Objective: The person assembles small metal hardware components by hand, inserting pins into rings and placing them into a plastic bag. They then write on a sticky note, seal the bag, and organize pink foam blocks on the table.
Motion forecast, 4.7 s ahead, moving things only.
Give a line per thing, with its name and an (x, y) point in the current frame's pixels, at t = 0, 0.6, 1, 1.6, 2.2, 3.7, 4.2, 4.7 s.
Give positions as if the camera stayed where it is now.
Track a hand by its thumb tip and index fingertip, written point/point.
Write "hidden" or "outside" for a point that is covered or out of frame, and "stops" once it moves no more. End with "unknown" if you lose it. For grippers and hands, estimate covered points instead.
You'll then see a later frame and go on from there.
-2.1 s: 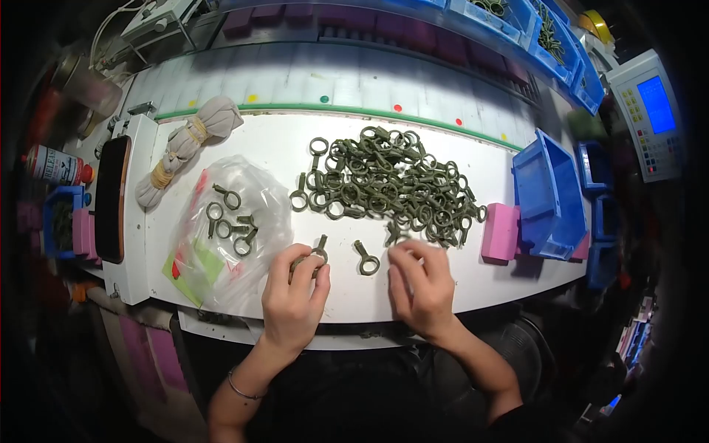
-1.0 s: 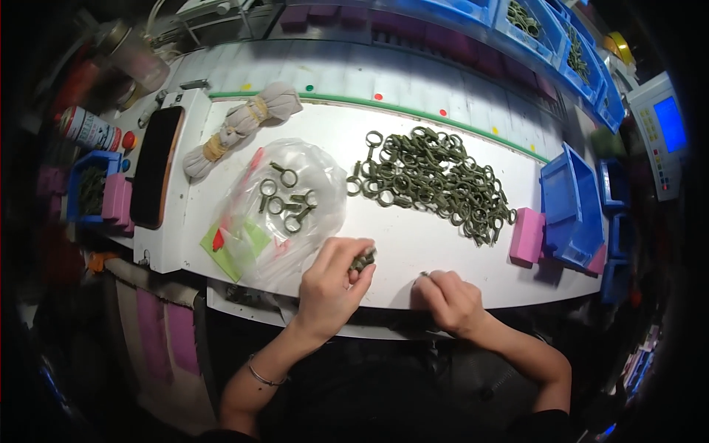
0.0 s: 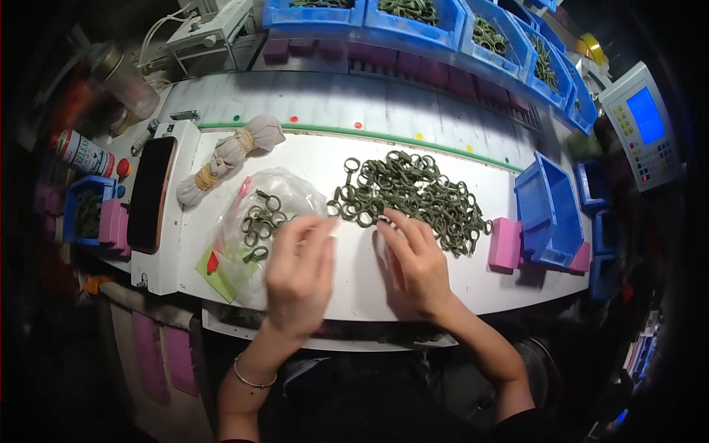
green ring clips: hidden (371, 255) (348, 259) (369, 256) (372, 261) (305, 260) hidden hidden
green ring clips: hidden (393, 253) (386, 258) (401, 269) (417, 271) hidden hidden hidden
green ring clips: hidden hidden hidden (394, 227) (394, 227) (378, 229) (370, 229) (364, 234)
left hand: (328, 246)/(331, 220) (367, 271)/(369, 259) (347, 267)/(342, 258) (368, 257)/(368, 251) (371, 275)/(370, 268) (304, 268)/(306, 250) (244, 236)/(238, 219) (342, 241)/(337, 232)
right hand: (390, 249)/(386, 227) (418, 273)/(419, 248) (366, 291)/(378, 251) (395, 281)/(397, 269) (428, 240)/(406, 251) (377, 255)/(379, 236) (373, 246)/(374, 233) (363, 251)/(371, 237)

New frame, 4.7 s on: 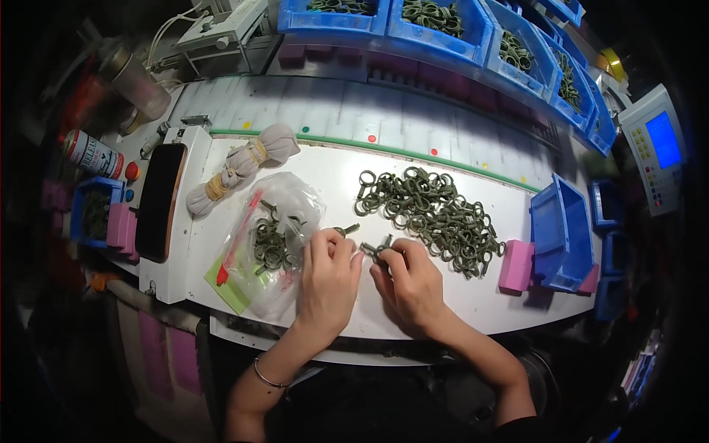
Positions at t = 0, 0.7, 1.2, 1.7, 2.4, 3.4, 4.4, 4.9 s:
green ring clips: (378, 251) (395, 279) (416, 270) (406, 280) (263, 214) hidden hidden hidden
green ring clips: (343, 231) (347, 210) (362, 212) (335, 293) (266, 248) hidden hidden hidden
green ring clips: hidden hidden hidden hidden hidden hidden (345, 258) (376, 268)
green ring clips: hidden hidden hidden hidden hidden hidden (406, 282) (397, 305)
left hand: (355, 257)/(351, 248) (362, 209)/(360, 196) (375, 214)/(364, 194) (355, 301)/(339, 276) (282, 258)/(262, 240) (315, 249)/(313, 228) (349, 263)/(344, 254) (372, 280)/(371, 274)
right hand: (376, 268)/(385, 254) (398, 292)/(404, 282) (414, 279)/(419, 274) (417, 269)/(404, 276) (265, 223)/(269, 234) (391, 271)/(376, 249) (418, 284)/(419, 263) (399, 315)/(405, 299)

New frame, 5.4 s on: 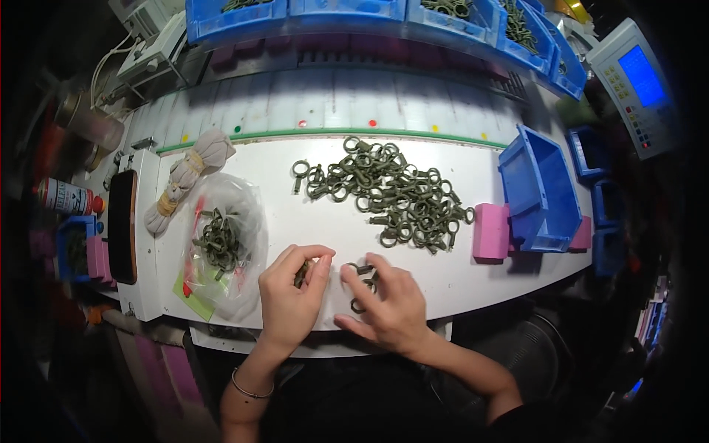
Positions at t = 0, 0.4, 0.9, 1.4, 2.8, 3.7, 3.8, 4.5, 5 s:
green ring clips: (304, 272) (382, 236) (348, 242) (241, 289) hidden hidden hidden hidden hidden
green ring clips: (363, 286) (378, 301) (358, 286) (331, 265) hidden hidden hidden hidden hidden
green ring clips: hidden hidden hidden hidden (301, 186) (313, 269) (314, 271) (310, 284) (317, 275)
green ring clips: hidden hidden hidden hidden (345, 233) (371, 286) (369, 291) (377, 294) (383, 289)
left hand: (328, 261)/(328, 255) (391, 245)/(389, 229) (378, 237)/(371, 234) (222, 258)/(259, 254) (307, 233)/(319, 201) (315, 276)/(320, 252) (317, 277)/(321, 254) (316, 271)/(324, 256) (334, 270)/(340, 258)
right hand: (344, 311)/(349, 271) (357, 319)/(360, 298) (363, 307)/(374, 300) (368, 217)/(310, 252) (357, 260)/(345, 244) (382, 296)/(384, 278) (377, 296)/(380, 279) (380, 314)/(385, 287) (393, 295)/(394, 275)

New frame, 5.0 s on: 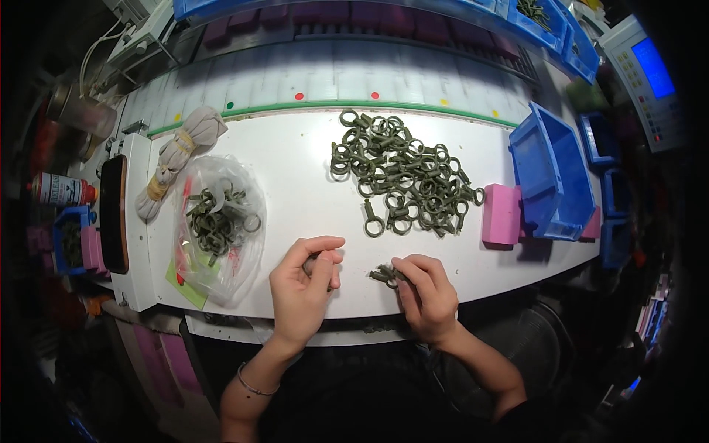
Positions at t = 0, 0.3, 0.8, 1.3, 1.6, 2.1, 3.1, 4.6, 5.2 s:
clear plastic zip bag: (220, 227) (220, 227) (220, 227) (220, 227) (220, 227) (227, 220) (212, 214) stops
green ring clips: (314, 259) (315, 258) (318, 255) (198, 227) hidden hidden hidden hidden hidden
green ring clips: (385, 275) (387, 280) (372, 268) (202, 201) hidden hidden hidden hidden hidden
green ring clip: (372, 223) (372, 223) (322, 249) hidden hidden hidden hidden hidden hidden
green ring clips: hidden hidden hidden hidden hidden hidden (396, 218) (391, 260) (284, 259)
green ring clips: hidden hidden hidden hidden hidden hidden hidden (327, 233) (207, 252)
left hand: (332, 254)/(339, 241) (374, 230)/(365, 200) (332, 258)/(328, 249) (206, 221)/(198, 205) (202, 249)/(201, 213) (219, 272)/(211, 260) (320, 276)/(336, 257) (334, 243)/(331, 236) (211, 268)/(212, 261)
right hand: (396, 281)/(397, 259) (380, 287)/(377, 266) (375, 274)/(373, 254) (201, 207)/(194, 188) (250, 210)/(225, 186) (280, 185)/(280, 180) (416, 225)/(410, 206) (397, 258)/(383, 244) (334, 210)/(265, 231)

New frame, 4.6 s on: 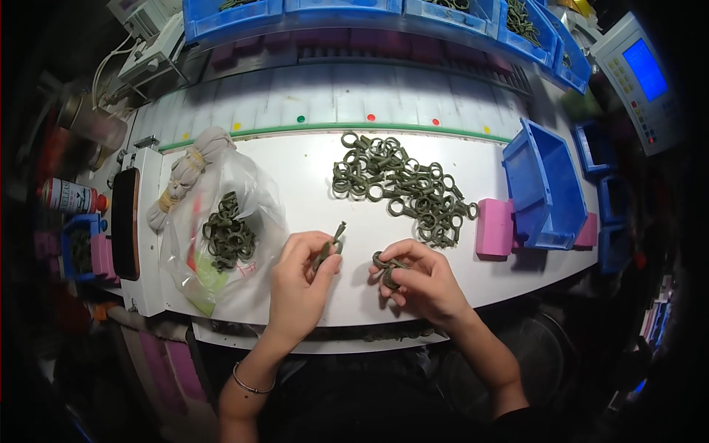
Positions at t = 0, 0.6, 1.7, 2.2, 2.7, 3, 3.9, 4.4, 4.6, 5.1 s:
green ring clips: (389, 271) (290, 268) hidden hidden hidden hidden hidden hidden hidden hidden
green ring clips: (329, 247) (219, 261) hidden hidden hidden hidden hidden hidden hidden hidden
green ring clips: hidden hidden (327, 249) (299, 272) (313, 270) (296, 273) (298, 279) (299, 280) (301, 282) (305, 293)
green ring clips: hidden hidden (357, 239) (354, 247) (357, 254) (357, 260) (365, 259) (359, 258) (358, 257) (365, 290)
left hand: (336, 256)/(333, 250) (223, 275)/(223, 270) (320, 248)/(325, 234) (292, 260)/(297, 240) (326, 268)/(322, 257) (314, 266)/(307, 263) (287, 266)/(306, 266) (297, 275)/(309, 272) (301, 277)/(312, 275) (303, 286)/(314, 287)
right hand: (395, 269)/(382, 256) (334, 225)/(273, 243) (397, 255)/(392, 230) (346, 274)/(349, 236) (381, 272)/(383, 241) (359, 286)/(366, 251) (371, 280)/(376, 272) (356, 277)/(361, 262) (356, 276)/(358, 262) (358, 318)/(369, 296)

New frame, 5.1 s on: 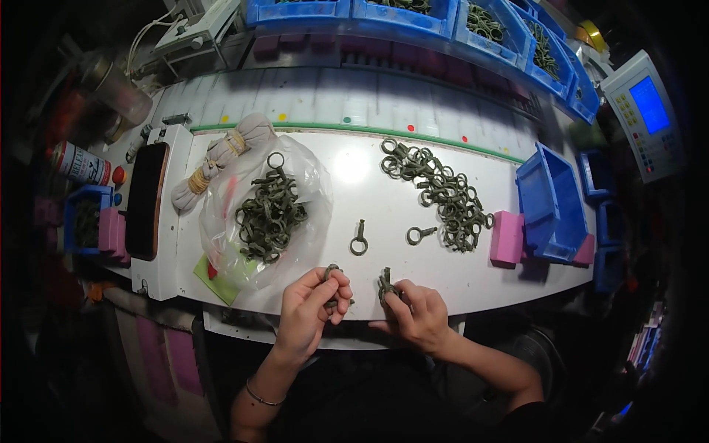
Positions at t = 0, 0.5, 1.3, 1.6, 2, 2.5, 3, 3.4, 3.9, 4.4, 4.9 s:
green ring clips: (335, 286) (287, 265) hidden hidden hidden hidden hidden hidden hidden hidden hidden
green ring clips: (387, 288) (362, 279) hidden hidden hidden hidden hidden hidden hidden hidden hidden
green ring clip: (359, 240) (359, 240) (359, 232) (356, 239) (374, 257) (375, 274) (358, 284) (352, 287) (250, 217) hidden hidden
green ring clip: (419, 235) (419, 235) (419, 235) (398, 241) (395, 244) (387, 252) (374, 264) (372, 269) hidden hidden hidden
green ring clips: hidden hidden hidden (424, 239) (426, 264) (420, 274) (407, 271) (401, 276) (263, 202) hidden hidden
green ring clip: hidden hidden hidden hidden hidden hidden (430, 235) (430, 235) (426, 239) (422, 243) (386, 257)
left hand: (333, 279)/(343, 280) (288, 271)/(306, 274) (366, 261)/(369, 243) (356, 262)/(361, 240) (373, 262)/(377, 240) (391, 272)/(386, 260) (376, 280)/(372, 272) (374, 286)/(367, 278) (259, 224)/(251, 210) (407, 253)/(421, 231) (375, 265)/(383, 246)
right hand: (377, 315)/(391, 294) (349, 296)/(364, 285) (463, 234)/(461, 223) (417, 273)/(414, 258) (460, 274)/(460, 257) (415, 289)/(435, 257) (401, 287)/(409, 269) (401, 289)/(409, 281) (288, 219)/(281, 194) (440, 256)/(438, 239) (446, 250)/(448, 224)

